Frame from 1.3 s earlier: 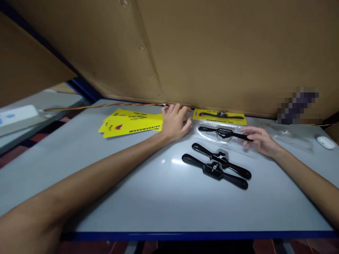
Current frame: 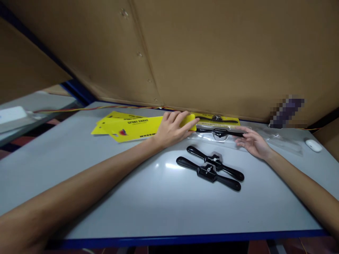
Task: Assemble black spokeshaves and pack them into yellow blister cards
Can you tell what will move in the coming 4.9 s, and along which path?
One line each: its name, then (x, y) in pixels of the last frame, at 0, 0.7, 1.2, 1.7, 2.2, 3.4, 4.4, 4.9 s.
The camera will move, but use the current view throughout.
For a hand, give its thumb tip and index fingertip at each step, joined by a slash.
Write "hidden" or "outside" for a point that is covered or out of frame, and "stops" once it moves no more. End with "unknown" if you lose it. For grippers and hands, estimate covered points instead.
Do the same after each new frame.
yellow backing card with white reverse: (149, 128) (167, 123) (164, 122) (160, 125) (158, 127) (157, 129) (160, 127) (162, 127)
left hand: (194, 129)/(195, 120) (195, 134)/(195, 120) (196, 129)/(192, 118) (192, 127)/(188, 120) (188, 125)/(187, 122) (190, 125)/(189, 123) (192, 125)/(194, 120) (195, 129)/(198, 125)
right hand: (242, 136)/(237, 129) (242, 137)/(237, 130) (243, 138)/(240, 132) (243, 138)/(239, 130) (244, 135)/(241, 128) (242, 135)/(240, 130) (236, 139)/(235, 135) (236, 139)/(233, 137)

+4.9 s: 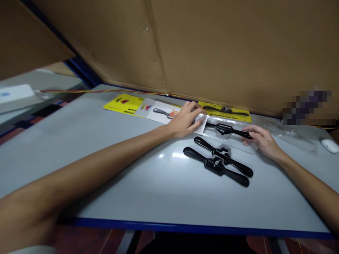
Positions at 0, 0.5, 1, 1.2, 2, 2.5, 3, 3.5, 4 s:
black spokeshave: (224, 129) (232, 127) (247, 123) (248, 123) (243, 122) (249, 124) (253, 125) hidden hidden
clear plastic blister shell: (224, 131) (232, 129) (247, 125) (248, 125) (244, 126) (249, 128) (254, 122) hidden hidden
yellow backing card with white reverse: (169, 114) (177, 118) (199, 118) (201, 118) (207, 118) (211, 119) (216, 121) (222, 121) (228, 124)
left hand: (203, 119)/(206, 116) (199, 113)/(198, 107) (199, 114)/(195, 107) (200, 115)/(194, 109) (201, 115)/(196, 105) (199, 116)/(199, 108) (199, 118)/(200, 111) (199, 131)/(204, 120) (199, 139)/(208, 126)
right hand: (247, 133)/(242, 131) (255, 129)/(254, 126) (271, 124)/(274, 120) (273, 125)/(276, 121) (264, 124)/(264, 119) (261, 122)/(260, 123) (255, 123)/(256, 124) (250, 128)/(255, 124) (246, 131)/(254, 129)

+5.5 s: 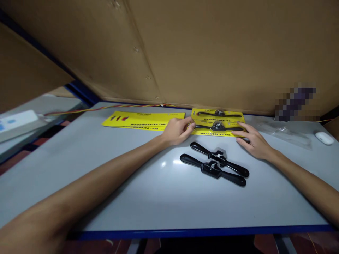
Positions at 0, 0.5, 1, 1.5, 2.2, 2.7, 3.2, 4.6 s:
black spokeshave: (218, 157) (218, 157) (218, 157) (218, 157) (218, 156) (219, 157) (217, 157) (217, 143)
clear plastic blister shell: (284, 131) (278, 132) (270, 119) (219, 152) (219, 152) (221, 151) (220, 151) (217, 146)
left hand: (193, 125)/(190, 130) (197, 131)/(187, 135) (200, 133)/(189, 136) (195, 139)/(193, 140) (194, 153)/(196, 146) (197, 151)/(198, 144) (198, 147)/(198, 143) (197, 136)/(187, 135)
right hand: (238, 138)/(232, 133) (280, 132)/(280, 125) (273, 129)/(272, 119) (227, 150)/(226, 142) (229, 150)/(227, 143) (232, 148)/(236, 140) (236, 154)/(230, 137) (235, 149)/(228, 129)

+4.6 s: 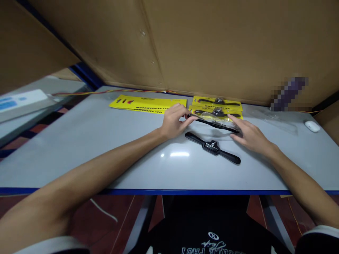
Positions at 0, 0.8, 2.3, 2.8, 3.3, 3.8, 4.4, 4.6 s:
clear plastic blister shell: (217, 121) (213, 115) (221, 130) stops
yellow backing card with white reverse: (151, 104) (151, 104) (148, 106) (140, 98) (157, 114) stops
left hand: (198, 118)/(188, 119) (201, 113)/(187, 98) (178, 108)/(180, 106) (178, 105)/(181, 100) (188, 115)/(186, 116) (188, 115)/(190, 113) stops
right hand: (232, 133)/(227, 115) (233, 134)/(222, 115) (234, 131)/(232, 127) stops

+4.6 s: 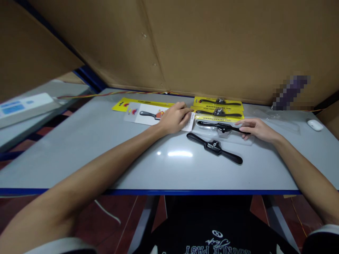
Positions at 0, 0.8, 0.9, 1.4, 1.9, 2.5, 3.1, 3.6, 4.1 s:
yellow backing card with white reverse: (159, 115) (157, 117) (157, 117) (159, 116) (157, 115) (164, 118) (168, 119) (167, 119) (172, 120)
left hand: (190, 113)/(194, 113) (188, 111)/(191, 112) (189, 111)/(191, 112) (189, 113)/(193, 114) (188, 110)/(190, 110) (192, 115)/(197, 114) (194, 114)/(200, 113) (184, 115)/(185, 112) (190, 118)/(195, 113)

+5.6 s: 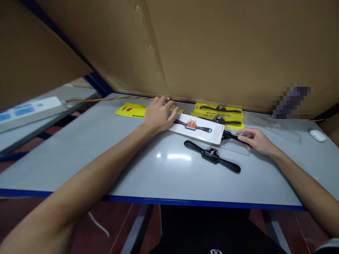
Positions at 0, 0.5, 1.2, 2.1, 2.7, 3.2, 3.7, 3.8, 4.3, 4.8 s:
black spokeshave: (227, 135) (228, 136) (248, 141) hidden hidden hidden hidden hidden hidden hidden
clear plastic blister shell: (228, 140) (229, 141) (247, 148) hidden hidden hidden hidden hidden hidden hidden
yellow backing card with white reverse: (188, 125) (189, 126) (209, 132) (219, 137) stops
left hand: (179, 109)/(177, 107) (174, 108)/(169, 112) (191, 121)/(188, 116) (197, 127)/(198, 120) (194, 125)/(197, 121) stops

